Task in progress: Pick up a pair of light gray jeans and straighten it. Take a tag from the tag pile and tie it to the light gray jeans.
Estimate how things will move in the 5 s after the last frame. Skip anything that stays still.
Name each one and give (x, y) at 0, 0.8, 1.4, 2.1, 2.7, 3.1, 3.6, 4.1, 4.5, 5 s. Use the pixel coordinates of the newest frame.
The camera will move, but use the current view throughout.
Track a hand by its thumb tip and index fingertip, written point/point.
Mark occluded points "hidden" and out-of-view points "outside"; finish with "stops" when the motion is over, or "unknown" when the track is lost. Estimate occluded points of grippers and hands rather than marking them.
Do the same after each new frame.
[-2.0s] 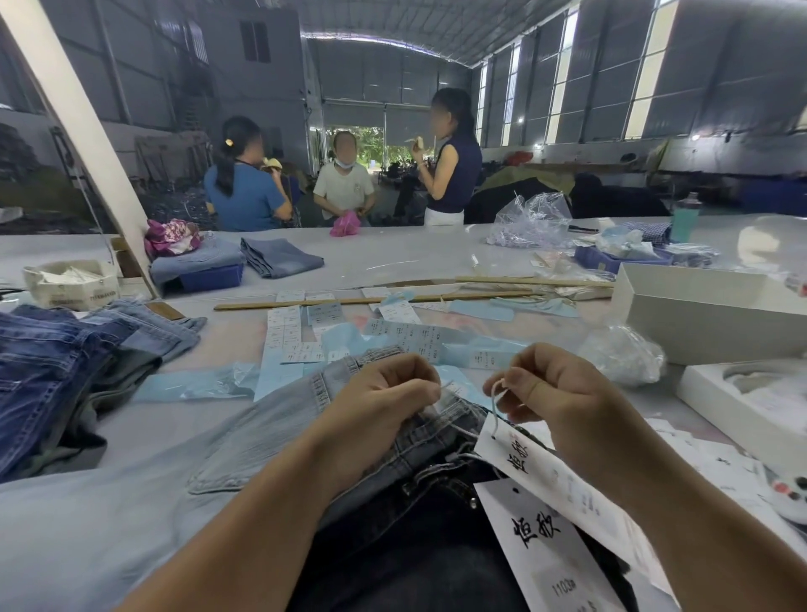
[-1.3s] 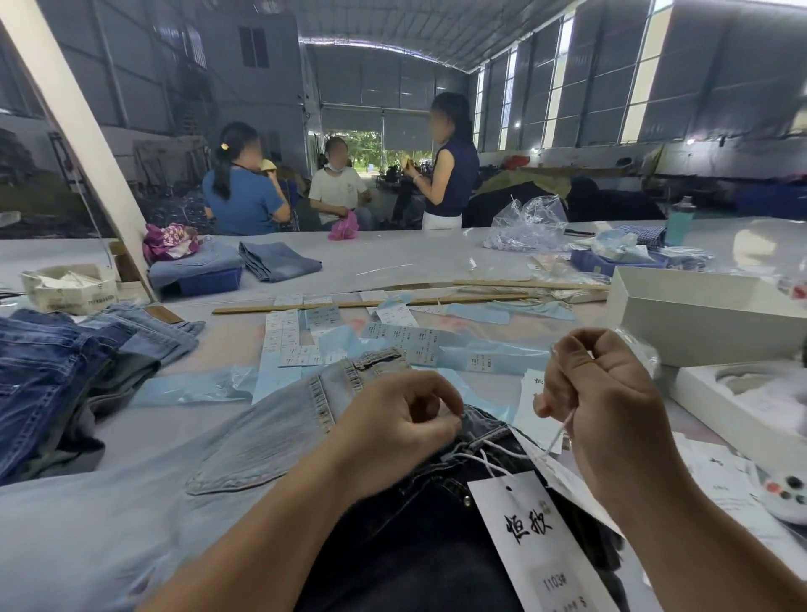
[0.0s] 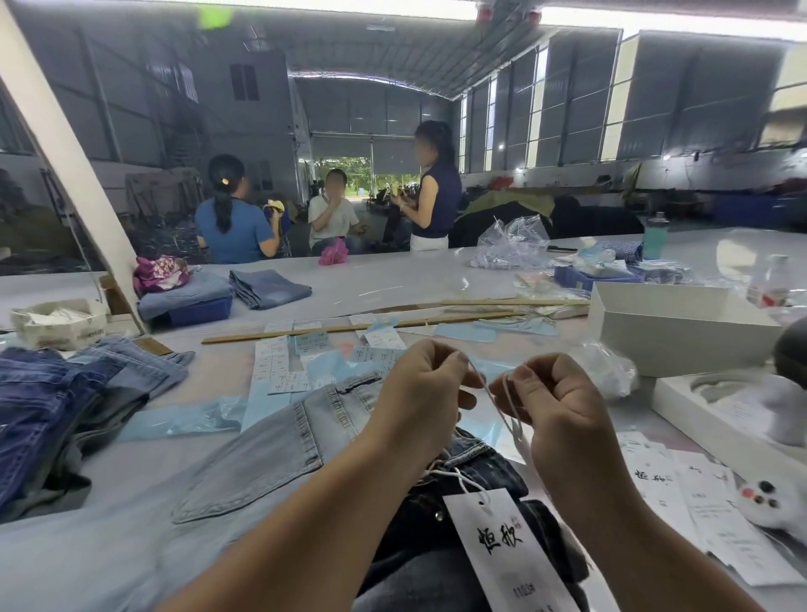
light gray jeans: (202, 511) (202, 511) (202, 511) (202, 511) (202, 511) (202, 511) (246, 502) (285, 493) (290, 495) (269, 475)
white paper hang tag with string: (536, 486) (619, 494) (669, 494) (678, 519) (662, 531) (649, 551) (649, 551) hidden hidden hidden
left hand: (458, 350)/(472, 363) (579, 336)/(579, 354) (594, 417)/(604, 434) (602, 465)/(602, 485) (587, 444)/(590, 444) (535, 410)/(535, 403) (482, 369)/(479, 374) (361, 384)/(331, 404) (318, 347)/(294, 371) (263, 342)/(264, 334)
right hand: (517, 371)/(506, 379) (596, 362)/(593, 372) (691, 377)/(678, 384) (736, 382)/(721, 390) (640, 397)/(632, 404) (623, 440)/(621, 435) (571, 388)/(570, 393) (385, 396)/(439, 416) (352, 412)/(376, 379) (301, 392)/(306, 349)

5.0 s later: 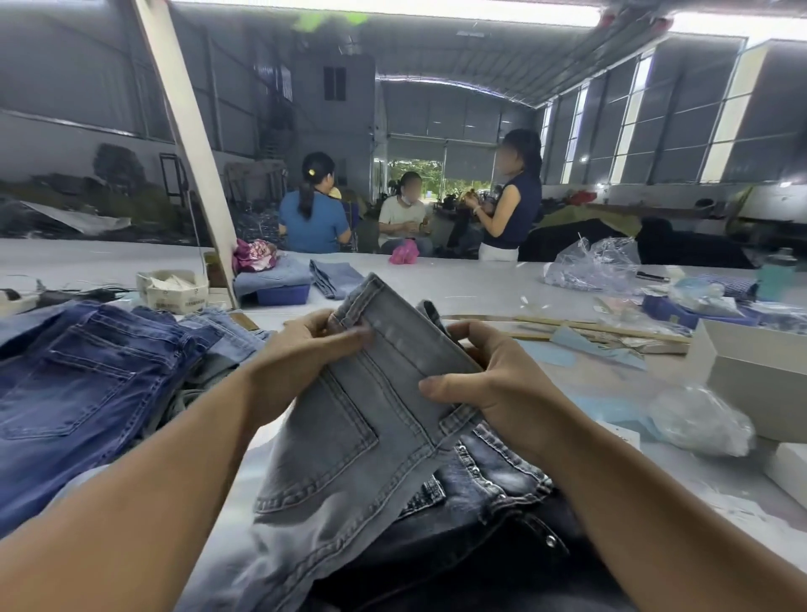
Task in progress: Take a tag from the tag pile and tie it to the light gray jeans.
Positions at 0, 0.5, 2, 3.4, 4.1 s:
light gray jeans: (334, 461) (302, 465) (251, 452) (373, 488) (375, 500)
left hand: (381, 338)/(377, 329) (301, 367)/(335, 338) (284, 247)/(304, 283) (424, 390)/(414, 400) (391, 379)/(371, 401)
right hand: (421, 394)/(425, 351) (384, 366)/(392, 334) (316, 436)/(304, 419) (476, 411)/(466, 381) (503, 422)/(496, 380)

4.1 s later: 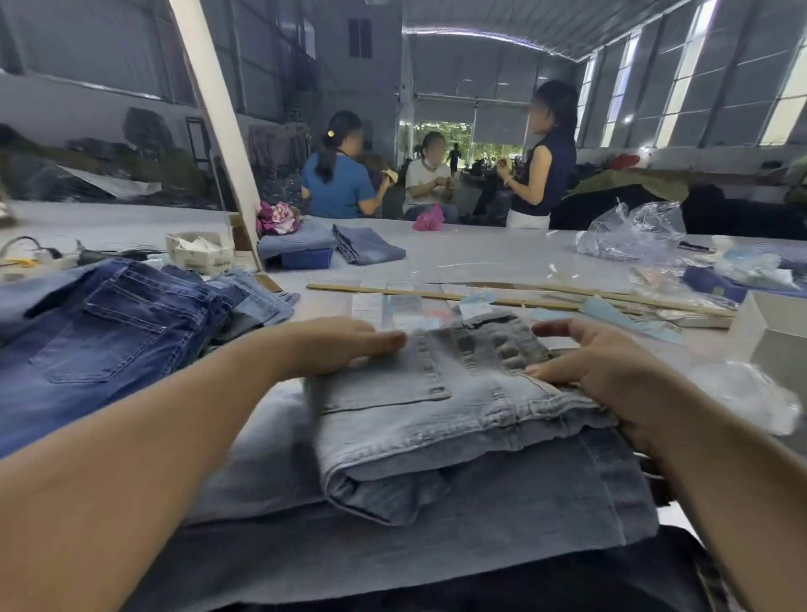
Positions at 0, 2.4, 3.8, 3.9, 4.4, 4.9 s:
light gray jeans: (391, 454) (262, 468) (369, 466) (390, 463) (367, 495) (336, 491)
left hand: (409, 336)/(390, 360) (81, 357)/(89, 366) (407, 271)/(378, 304) (438, 259)/(411, 294) (457, 352)/(435, 341) (390, 392)/(368, 360)
right hand: (526, 384)/(520, 342) (29, 575)/(37, 535) (496, 370)/(504, 319) (534, 373)/(531, 329) (485, 430)/(529, 373) (528, 425)/(542, 384)

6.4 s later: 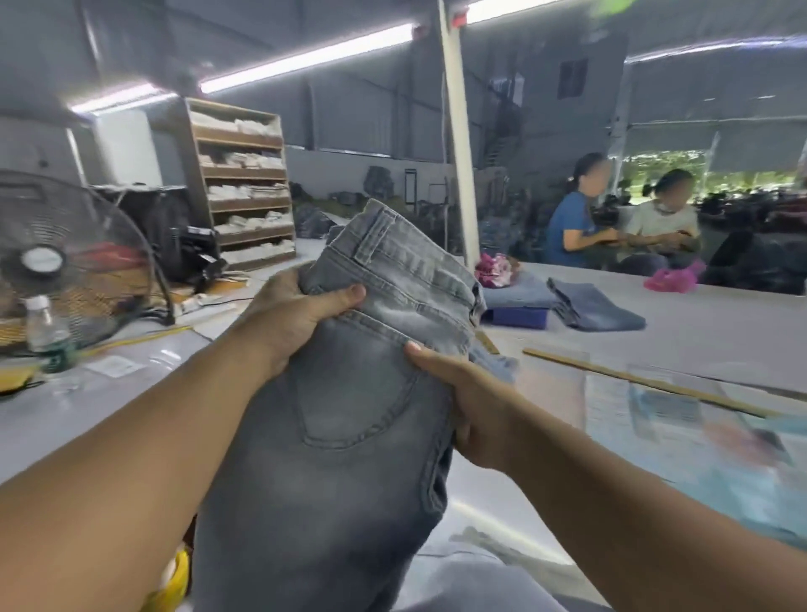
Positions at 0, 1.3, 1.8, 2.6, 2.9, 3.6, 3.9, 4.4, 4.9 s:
light gray jeans: (334, 448) (364, 435) (345, 437) (340, 427) (328, 428) (336, 499) (323, 491) (381, 573) (381, 502)
left hand: (373, 296)/(365, 275) (362, 374)/(339, 353) (354, 456)/(322, 405) (326, 471)/(342, 456) (357, 490)/(354, 474) outside (588, 599)/(571, 578) (503, 512)/(463, 537) (443, 435)/(419, 431)
right hand: (398, 354)/(386, 361) (414, 373)/(438, 372) (388, 385)/(432, 366) (379, 420)/(390, 438) (384, 457)/(403, 467) outside outside/(688, 578) (540, 581)/(519, 587) (498, 398)/(487, 391)

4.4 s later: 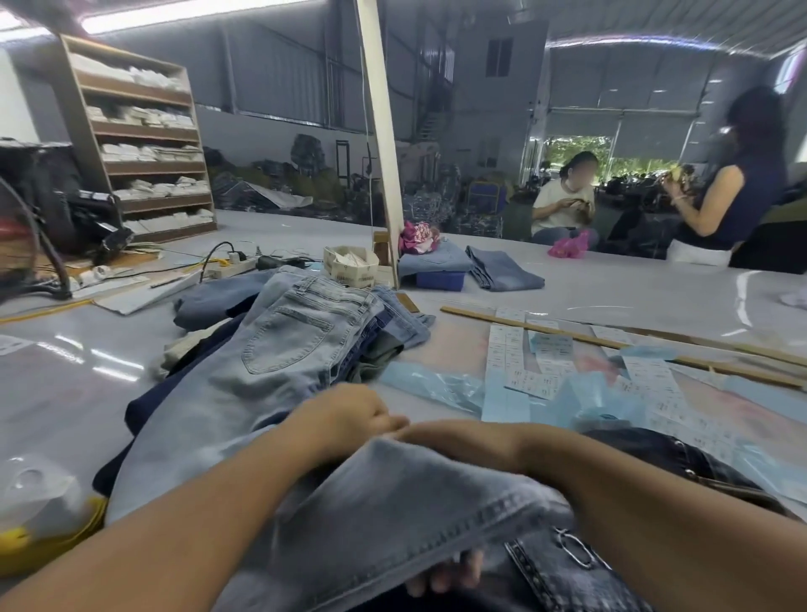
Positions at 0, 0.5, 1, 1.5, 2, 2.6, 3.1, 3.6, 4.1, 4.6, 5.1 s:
light gray jeans: (290, 467) (297, 427) (267, 400) (272, 380) (281, 414) (304, 410) (321, 396) (320, 401) (290, 377) (291, 366) (282, 366)
left hand: (398, 417)/(364, 439) (354, 369)/(334, 369) (322, 359)/(322, 349) (276, 332)/(265, 332) (327, 356)/(307, 350) (310, 356)/(302, 356) (345, 338)/(317, 335) (344, 330)/(336, 317) (273, 279)/(291, 292) (273, 295)/(300, 309) (262, 302)/(288, 304)
right hand: (411, 445)/(401, 459) (399, 332)/(390, 328) (368, 366)/(360, 353) (289, 302)/(283, 296) (347, 327)/(346, 330) (346, 332)/(342, 336) (373, 296)/(364, 292) (364, 274)/(358, 283) (332, 300)/(324, 273) (323, 311)/(291, 294) (314, 299)/(284, 294)

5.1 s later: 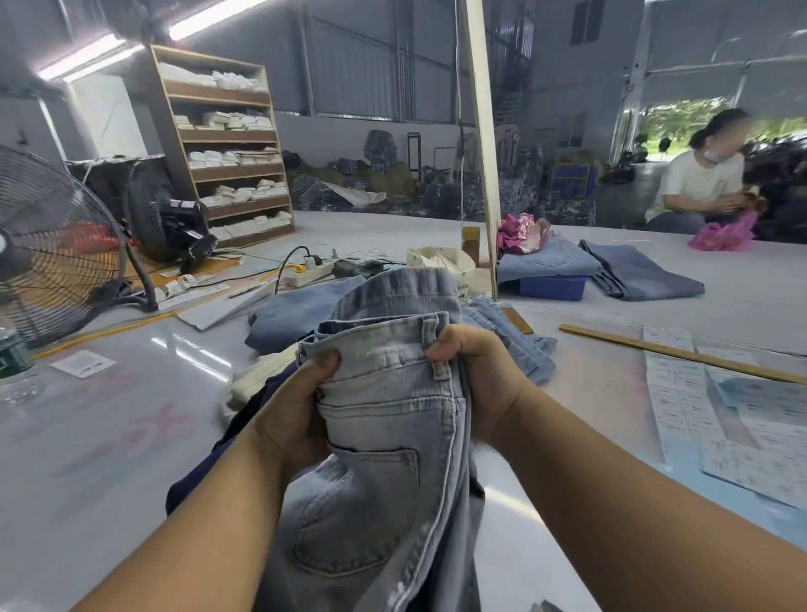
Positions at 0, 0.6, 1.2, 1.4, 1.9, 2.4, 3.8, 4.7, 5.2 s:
light gray jeans: (378, 480) (381, 430) (364, 412) (369, 449) (365, 447) (369, 474) (353, 493) (330, 509) (329, 468)
left hand: (345, 366)/(381, 353) (401, 258)/(357, 259) (361, 289)/(316, 272) (380, 354)/(330, 297) (359, 523)/(350, 438) (324, 399)/(326, 390) (348, 389)/(378, 410) (338, 486)/(302, 442) (284, 510)/(303, 493)
right hand: (430, 362)/(379, 352) (410, 318)/(435, 330) (393, 334)/(428, 306) (396, 364)/(448, 345) (342, 507)/(408, 535) outside/(406, 599) (364, 491)/(431, 414) (356, 500)/(351, 436) (355, 435)/(353, 378)

